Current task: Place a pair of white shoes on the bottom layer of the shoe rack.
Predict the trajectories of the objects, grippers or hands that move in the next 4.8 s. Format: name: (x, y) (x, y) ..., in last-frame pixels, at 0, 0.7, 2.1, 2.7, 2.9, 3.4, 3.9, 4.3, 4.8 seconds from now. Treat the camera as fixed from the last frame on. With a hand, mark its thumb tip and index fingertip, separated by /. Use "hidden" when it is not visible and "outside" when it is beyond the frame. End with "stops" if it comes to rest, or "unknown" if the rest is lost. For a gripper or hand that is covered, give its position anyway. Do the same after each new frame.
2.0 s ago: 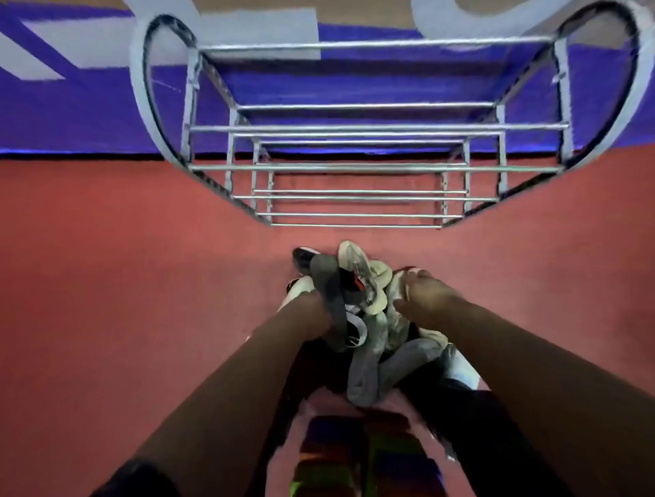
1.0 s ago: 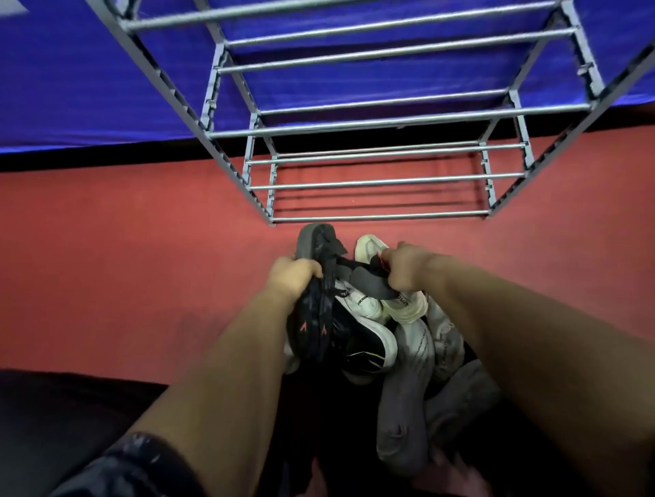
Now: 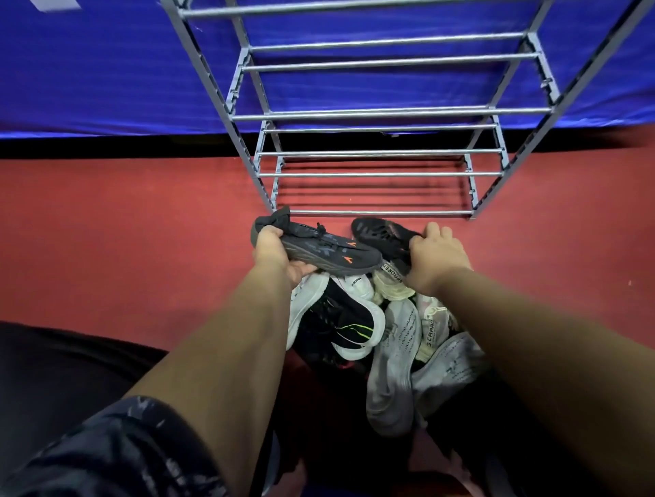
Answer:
dark gray shoe with orange V marks: (319, 246) (370, 253) (378, 259) (385, 265) (385, 265) (379, 265) (375, 252) (377, 252) (404, 288)
black shoe with orange stripe: (391, 241) (434, 248) (434, 248) (431, 258) (431, 256) (428, 242) stops
white sneaker: (304, 305) (304, 305) (304, 305) (304, 305) (304, 305) (291, 291) (295, 288) (294, 273) (378, 238)
left hand: (285, 233)/(292, 236) (376, 285)/(368, 286) (350, 302)/(326, 281) (354, 313)/(325, 281) (354, 310)/(326, 276) (294, 297)/(284, 291) (290, 311)/(280, 305) (290, 274)/(284, 277) (368, 276)/(376, 268)
right hand: (402, 267)/(418, 252) (360, 230)/(383, 252) (373, 294)/(395, 246) (417, 257)/(442, 249) (416, 277)/(437, 267) (362, 254)/(367, 256) (363, 272)/(366, 269) (368, 271)/(369, 273) (386, 239)/(381, 253)

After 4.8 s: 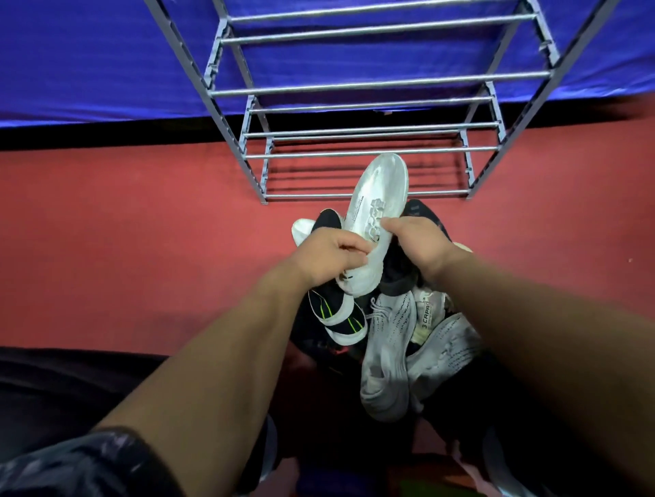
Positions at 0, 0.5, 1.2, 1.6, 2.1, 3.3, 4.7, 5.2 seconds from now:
black shoe with green stripes: (329, 272) (329, 272) (311, 260) (261, 262) (263, 268) stops
white sneaker: (372, 221) (378, 220) (381, 223) (373, 225) (302, 240) (268, 229) (286, 152) (285, 155)
white sneaker: (305, 232) (305, 232) (305, 232) (305, 232) (335, 253) (312, 242) (324, 156) (321, 165)
left hand: (363, 260)/(370, 251) (358, 249)/(356, 238) (325, 274)/(312, 272) (310, 262)/(303, 270) (300, 248)/(299, 248) (285, 248)/(253, 244) (295, 164)/(283, 170) (284, 187)/(269, 182)
right hand: (381, 221)/(376, 236) (375, 223)/(369, 227) (383, 222)/(384, 233) (380, 217)/(385, 233) (335, 233)/(334, 241) (304, 239)/(321, 250) (311, 180)/(326, 164) (334, 195)/(340, 191)

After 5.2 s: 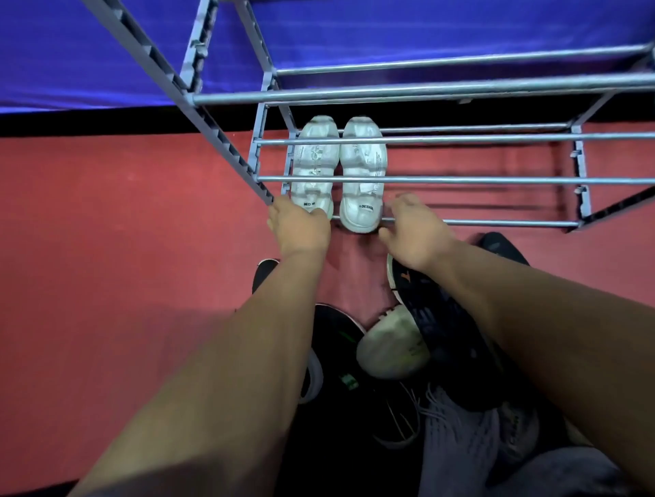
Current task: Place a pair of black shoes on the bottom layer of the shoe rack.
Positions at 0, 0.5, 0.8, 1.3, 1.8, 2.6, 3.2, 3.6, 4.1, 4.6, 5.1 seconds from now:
dark gray shoe with orange V marks: (448, 333) (442, 323) (434, 333) stops
black shoe with green stripes: (285, 323) (285, 323) (285, 323) (279, 335) (278, 325) (268, 327) (282, 337) (299, 337) (390, 258) (465, 176) (478, 161)
black shoe with green stripes: (360, 379) (360, 379) (360, 379) (348, 367) (342, 362) (346, 315) (358, 344) (348, 345) (495, 243) (547, 188) (533, 164)
left hand: (312, 215)/(291, 205) (376, 347)/(363, 345) (356, 411)/(343, 393) (317, 414)/(286, 378) (323, 368)/(267, 373) (302, 369)/(278, 358) (323, 374)/(268, 368) (306, 351)/(287, 358) (424, 302)/(392, 291) (504, 209)/(451, 211) (511, 205)/(482, 216)
right hand: (383, 232)/(389, 221) (417, 326)/(449, 298) (389, 405)/(394, 379) (376, 459)/(391, 408) (361, 441)/(368, 393) (354, 383)/(368, 379) (354, 434)/(388, 346) (347, 399)/(369, 380) (511, 321)/(516, 301) (552, 232)/(574, 220) (536, 205)/(565, 194)

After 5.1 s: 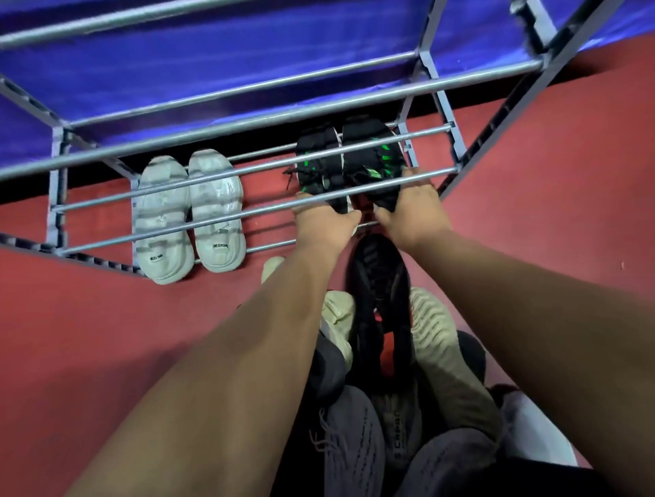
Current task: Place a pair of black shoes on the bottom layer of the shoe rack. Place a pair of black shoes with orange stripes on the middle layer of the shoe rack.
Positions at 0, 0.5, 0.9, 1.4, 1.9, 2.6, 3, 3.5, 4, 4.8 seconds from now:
dark gray shoe with orange V marks: (325, 367) (325, 367) (325, 367) (285, 374) (260, 371) (264, 368) (268, 359) stops
black shoe with orange stripe: (380, 309) (380, 309) (380, 309) (380, 309) (379, 319) (361, 354) (361, 339) (358, 334) (363, 336) (316, 331)
black shoe with orange stripe: outside outside outside outside outside outside (272, 484) outside (206, 406) (209, 398)
black shoe with green stripes: (322, 172) (330, 185) stops
black shoe with green stripes: (375, 164) (377, 165) (383, 172) stops
left hand: (356, 211)/(337, 226) (347, 245)/(335, 223) (302, 262)/(313, 261) (279, 378)/(281, 391) (294, 420)/(262, 398) (274, 445)/(269, 423) (223, 489)/(206, 462) outside/(184, 496) (166, 367)/(143, 352) (248, 431)/(232, 424)
right hand: (376, 206)/(401, 189) (370, 217)/(398, 187) (389, 254)/(395, 241) (319, 338)/(325, 322) (352, 364)/(395, 317) (335, 356)/(358, 358) (335, 390)/(397, 347) (341, 384)/(387, 345) (340, 385)/(395, 344) (321, 410)/(358, 345)

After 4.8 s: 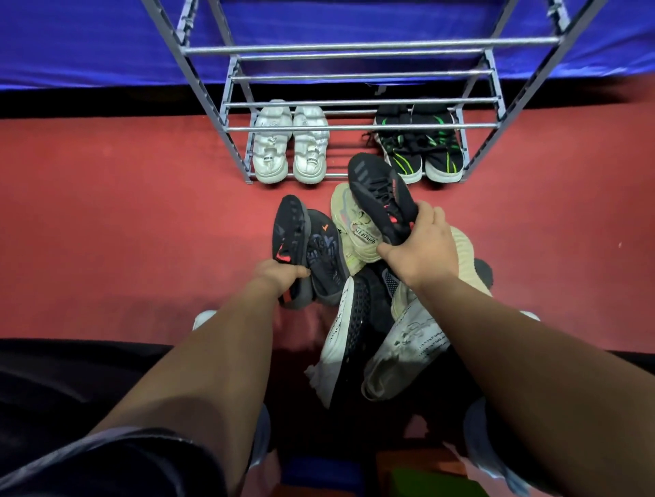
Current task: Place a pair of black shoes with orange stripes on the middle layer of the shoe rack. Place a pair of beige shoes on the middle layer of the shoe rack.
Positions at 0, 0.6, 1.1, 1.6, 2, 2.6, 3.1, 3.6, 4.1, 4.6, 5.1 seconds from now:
dark gray shoe with orange V marks: (325, 256) (325, 256) (325, 256) (325, 256) (325, 256) (325, 256) (325, 256) (319, 251) (302, 222) stops
black shoe with orange stripe: (384, 200) (308, 117) (329, 119) (311, 78) (307, 77) (299, 85) stops
black shoe with orange stripe: (292, 249) (248, 189) (249, 119) (252, 74) (255, 77) (253, 88) stops
beige shoe with gray patches: (358, 220) (358, 220) (358, 220) (358, 220) (358, 220) (358, 220) (358, 220) (354, 215) (328, 214) (315, 227) (330, 219)
beige shoe with lime stripe: (354, 256) (354, 256) (354, 256) (354, 256) (354, 256) (354, 256) (354, 256) (354, 256) (354, 256) (354, 256) (366, 241)
beige shoe with lime stripe: (465, 260) (465, 260) (465, 260) (465, 260) (465, 260) (465, 260) (465, 260) (465, 260) (465, 260) (465, 260) (452, 257)
left hand: (314, 276)/(299, 277) (259, 201)/(241, 210) (265, 130)/(237, 141) (274, 95)/(243, 103) (270, 93)/(237, 94) (266, 138)/(241, 124) (281, 194)/(270, 201) (323, 256)/(315, 260) (328, 197)/(330, 228) (294, 246)/(288, 240) (361, 262)/(353, 240)
right hand: (378, 246)/(410, 214) (301, 173)/(332, 143) (315, 141)/(338, 139) (298, 99)/(329, 88) (292, 116)/(320, 86) (284, 134)/(312, 96) (349, 178)/(347, 173) (351, 253)/(375, 214) (338, 229)/(338, 226) (396, 240)/(403, 225) (423, 254)/(447, 247)

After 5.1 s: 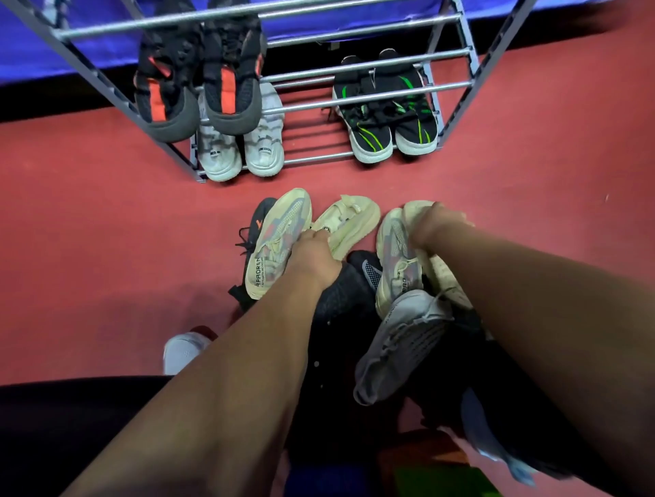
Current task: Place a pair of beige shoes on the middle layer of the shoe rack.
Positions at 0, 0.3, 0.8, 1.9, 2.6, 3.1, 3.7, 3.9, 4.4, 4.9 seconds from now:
beige shoe with lime stripe: (342, 227) (344, 227) (336, 200) (321, 210) (326, 193) (334, 106) (343, 29) (353, 17) (376, 10) (378, 25)
beige shoe with lime stripe: (434, 246) (400, 210) (393, 219) (385, 208) (384, 188) (402, 113) (444, 12) (442, 3) (433, 8) (437, 13)
left hand: (337, 259)/(325, 233) (327, 261)/(340, 231) (328, 231)/(329, 225) (348, 254)/(297, 211) (333, 210)/(318, 209) (328, 120)/(306, 124) (365, 72)/(331, 56) (376, 59)/(341, 49) (406, 77)/(365, 45) (357, 92)/(350, 75)
right hand: (404, 240)/(429, 227) (396, 176)/(395, 202) (372, 220)/(398, 237) (376, 244)/(404, 215) (380, 199)/(407, 200) (413, 122)/(430, 134) (434, 69)/(462, 36) (429, 61)/(450, 40) (421, 64)/(444, 47) (441, 98)/(462, 61)

